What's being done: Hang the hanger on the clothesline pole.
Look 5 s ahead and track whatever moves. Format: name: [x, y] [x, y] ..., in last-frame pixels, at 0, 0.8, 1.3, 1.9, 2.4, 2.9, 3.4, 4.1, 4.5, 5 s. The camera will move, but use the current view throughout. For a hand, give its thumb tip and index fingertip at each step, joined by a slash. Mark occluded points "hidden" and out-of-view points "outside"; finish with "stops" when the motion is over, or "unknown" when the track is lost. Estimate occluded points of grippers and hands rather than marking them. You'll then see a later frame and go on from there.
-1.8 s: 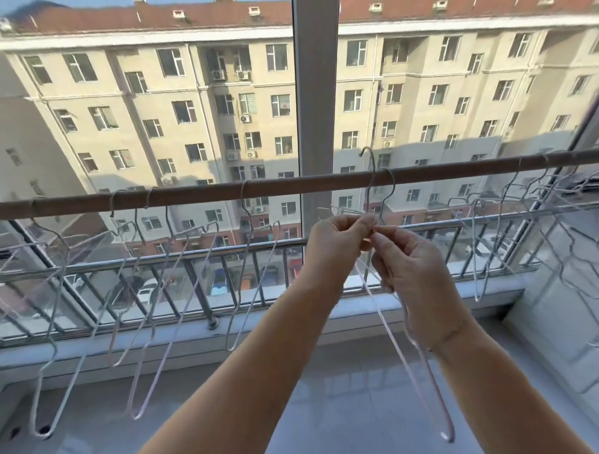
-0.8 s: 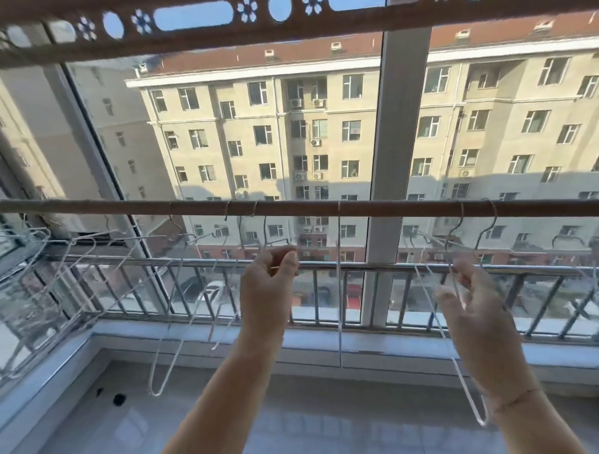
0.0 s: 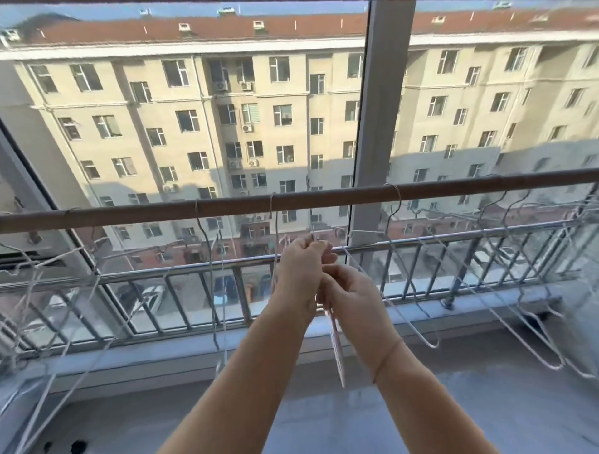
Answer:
pink wire hanger: [329, 314] [329, 375] [396, 369] [427, 316] [409, 309] [398, 292] stops
pale pink wire hanger: [278, 262] [278, 262] [278, 262] [278, 262] [278, 262] [278, 262] [275, 297] [293, 302] [298, 343] [348, 300]
left hand: [321, 243]/[332, 244] [325, 359]/[334, 357] [393, 359]/[396, 368] [397, 246]/[398, 245] [364, 252]/[372, 249] [258, 245]/[260, 239] [277, 256]/[290, 262] [300, 285]/[303, 285] [293, 315]/[298, 314] [354, 260]/[354, 275]
right hand: [318, 274]/[307, 277] [357, 354]/[347, 326] [403, 366]/[395, 374] [402, 255]/[390, 258] [386, 254]/[372, 255] [386, 263]/[388, 229] [277, 292]/[276, 285] [324, 295]/[317, 289] [321, 333]/[317, 333] [359, 284]/[348, 283]

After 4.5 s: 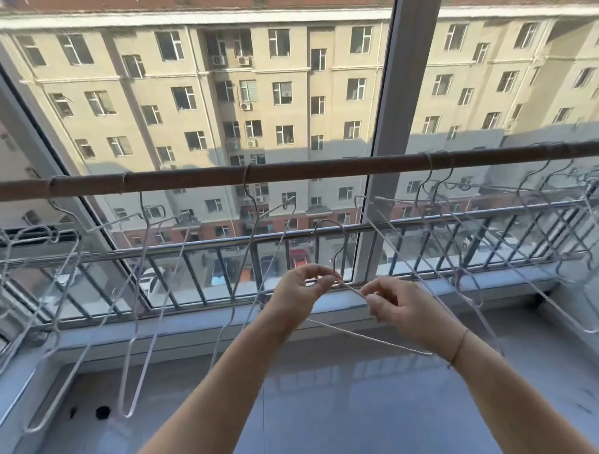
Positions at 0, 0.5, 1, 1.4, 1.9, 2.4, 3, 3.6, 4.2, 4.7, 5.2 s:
pale pink wire hanger: [342, 304] [398, 262] [409, 258] [393, 249] [393, 249] [393, 249] [393, 249] [393, 249] [393, 249] [393, 249] hidden
pink wire hanger: [150, 300] [150, 300] [150, 300] [150, 300] [150, 300] [142, 303] [195, 273] [201, 350] [206, 326] [248, 289] [252, 286]
left hand: [336, 279]/[342, 278] [409, 222]/[407, 237] [411, 227]/[417, 233] [324, 231]/[329, 233] [84, 245]/[94, 233] [150, 244]/[149, 238] [186, 279]/[196, 269] [174, 330]/[176, 330] [194, 271]/[214, 271] [232, 231]/[246, 233] [192, 249]/[204, 239]
right hand: [365, 295]/[360, 295] [413, 245]/[402, 244] [414, 241]/[406, 244] [397, 250]/[404, 215] [152, 297]/[149, 251] [117, 294]/[109, 282] [215, 297]/[222, 280] [217, 345]/[204, 353] [193, 294]/[165, 293] [232, 243]/[213, 248] [241, 238]/[229, 237]

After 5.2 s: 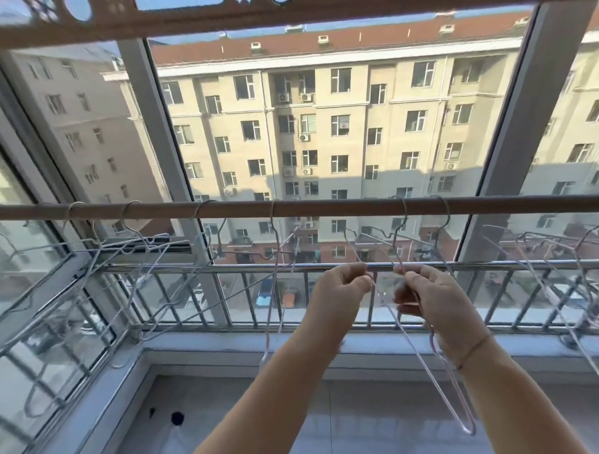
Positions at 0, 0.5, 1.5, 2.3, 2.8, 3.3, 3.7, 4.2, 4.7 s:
pink wire hanger: [416, 323] [379, 291] [379, 291] [379, 291] [379, 291] hidden hidden hidden hidden
white wire hanger: [211, 286] [211, 286] [206, 305] [222, 361] [233, 318] [243, 316] [237, 293] stops
gray wire hanger: hidden hidden outside outside outside outside outside [21, 316] [56, 301]
left hand: [367, 279]/[376, 269] [175, 251]/[183, 236] [205, 266]/[209, 266] [199, 317]/[204, 311] [230, 267]/[234, 283] [243, 280]/[248, 292] [59, 269]/[67, 257] [43, 281]/[63, 273] [103, 249]/[100, 254]
right hand: [407, 272]/[390, 269] [271, 301]/[282, 251] [194, 283]/[181, 282] [226, 350]/[213, 351] [234, 294]/[217, 285] [244, 307]/[232, 294] [150, 324]/[179, 279] [24, 311]/[50, 293] [74, 270]/[57, 271]

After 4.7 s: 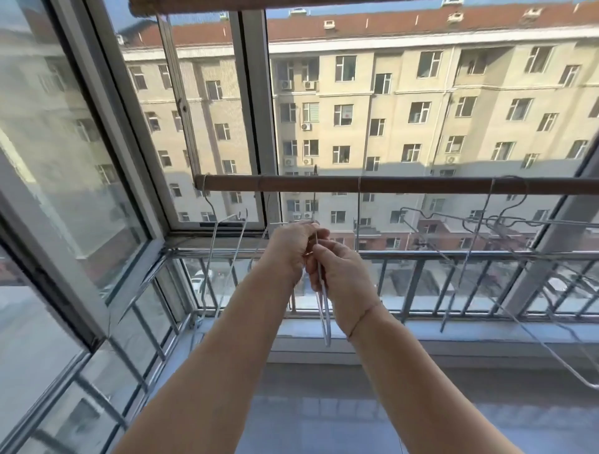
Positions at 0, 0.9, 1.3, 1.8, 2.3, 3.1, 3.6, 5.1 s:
gray wire hanger: [321, 276] [304, 394] [350, 406] [369, 342] [351, 299] [273, 273] stops
gray wire hanger: [258, 278] [258, 278] [258, 278] [258, 278] [258, 278] [264, 277] [286, 252] [255, 332]
left hand: [315, 226]/[324, 231] [298, 363]/[306, 366] [338, 366]/[342, 373] [370, 274]/[382, 275] [351, 245]/[359, 253] [265, 245]/[273, 244] [291, 218]/[299, 212] [247, 314]/[262, 317]
right hand: [314, 246]/[303, 246] [334, 369]/[325, 373] [352, 379]/[340, 379] [370, 288]/[351, 285] [353, 256]/[336, 250] [257, 294]/[268, 277] [292, 259]/[290, 246] [288, 315]/[283, 295]

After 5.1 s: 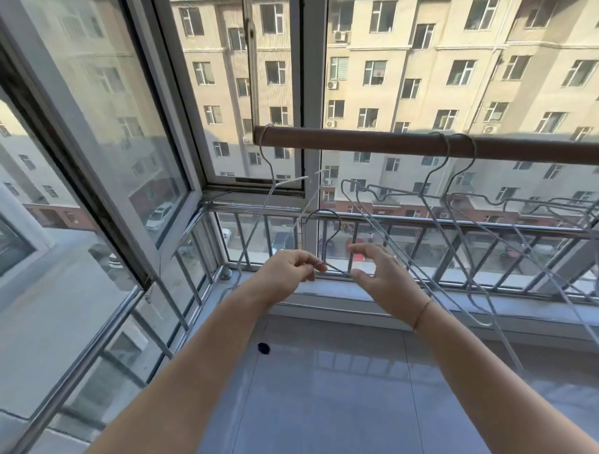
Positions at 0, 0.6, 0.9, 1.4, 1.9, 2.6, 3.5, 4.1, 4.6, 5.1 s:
gray wire hanger: [431, 257] [431, 257] [431, 257] [431, 257] [431, 257] [431, 257] [431, 257] [431, 257] [431, 257] [450, 271]
gray wire hanger: [323, 281] [389, 301] [385, 251] [329, 243] [320, 229] [322, 232] [338, 240] [334, 240] [349, 216] [349, 216]
pale blue wire hanger: [267, 225] [267, 225] [267, 225] [267, 225] [267, 225] [275, 241] [279, 253] [270, 254] [276, 238] [276, 238]
white wire hanger: [449, 243] [449, 243] [449, 243] [449, 243] [449, 243] [449, 243] [449, 243] [449, 243] [449, 243] [479, 246]
left hand: [310, 264]/[328, 268] [356, 242]/[351, 240] [382, 205]/[382, 204] [320, 202]/[325, 206] [311, 204]/[309, 195] [291, 197]/[292, 197] [283, 199]/[282, 199] [276, 199]/[273, 199] [419, 207]/[412, 200] [447, 203]/[436, 198]
right hand: [352, 269]/[345, 249] [394, 300]/[377, 294] [379, 240]/[362, 235] [318, 229]/[305, 231] [318, 236]/[315, 228] [316, 204]/[311, 217] [336, 204]/[325, 215] [329, 211]/[325, 226] [484, 207]/[484, 204] [460, 222]/[460, 231]

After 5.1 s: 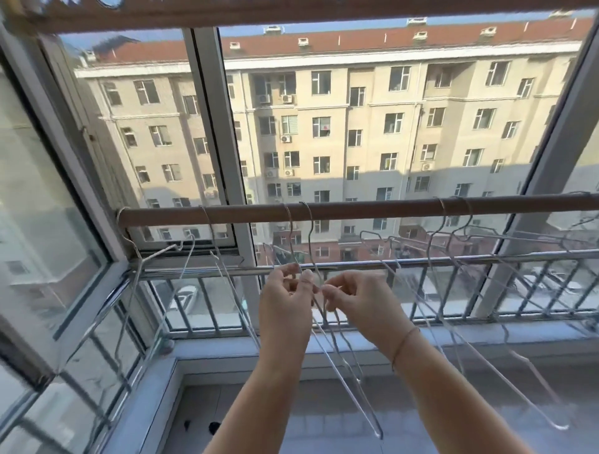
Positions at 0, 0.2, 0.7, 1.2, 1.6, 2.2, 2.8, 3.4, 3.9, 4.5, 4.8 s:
white wire hanger: [431, 295] [431, 295] [431, 295] [431, 295] [436, 306] [449, 312] [463, 300] [436, 300] [425, 301] [504, 290] [504, 290]
gray wire hanger: [323, 332] [327, 339] [317, 332] [277, 302] stops
white wire hanger: [328, 309] [333, 310] [369, 300] [360, 287] [360, 287] [360, 287] [360, 287] [360, 287] [360, 287] [360, 287] hidden
pink wire hanger: [477, 318] [477, 318] [477, 318] [477, 318] [504, 328] [554, 327] [556, 322] [523, 315] [518, 317] [529, 297] [529, 297]
left hand: [306, 267]/[300, 262] [304, 265]/[303, 262] [297, 262]/[295, 259] [354, 247]/[349, 237] [450, 269]/[422, 257] [442, 272]/[432, 270] [452, 260]/[446, 261] [428, 264]/[423, 265] [416, 266]/[409, 266] [487, 245]/[466, 228] outside/[584, 248]
right hand: [319, 284]/[322, 292] [319, 283]/[317, 292] [362, 273]/[354, 278] [448, 259]/[445, 253] [470, 288]/[471, 287] [512, 288]/[510, 292] [513, 275]/[512, 281] [492, 276]/[491, 280] [492, 280]/[493, 285] [563, 276]/[556, 274] outside

